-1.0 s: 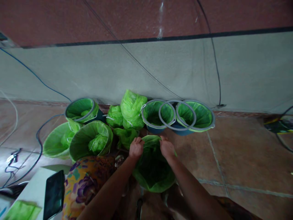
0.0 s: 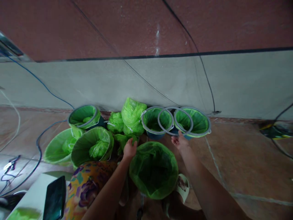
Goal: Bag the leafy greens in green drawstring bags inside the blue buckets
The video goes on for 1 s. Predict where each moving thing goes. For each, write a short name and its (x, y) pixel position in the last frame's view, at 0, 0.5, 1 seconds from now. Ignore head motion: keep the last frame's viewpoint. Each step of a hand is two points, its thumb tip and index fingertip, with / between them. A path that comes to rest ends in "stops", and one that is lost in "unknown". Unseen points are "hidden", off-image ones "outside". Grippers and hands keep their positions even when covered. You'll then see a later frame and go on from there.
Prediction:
gray plastic bucket ring: (175, 122) (170, 129) (153, 166)
left hand: (136, 143)/(134, 139) (138, 153)/(138, 148) (134, 154)/(134, 151)
right hand: (178, 132)/(175, 135) (184, 146)/(183, 147) unknown

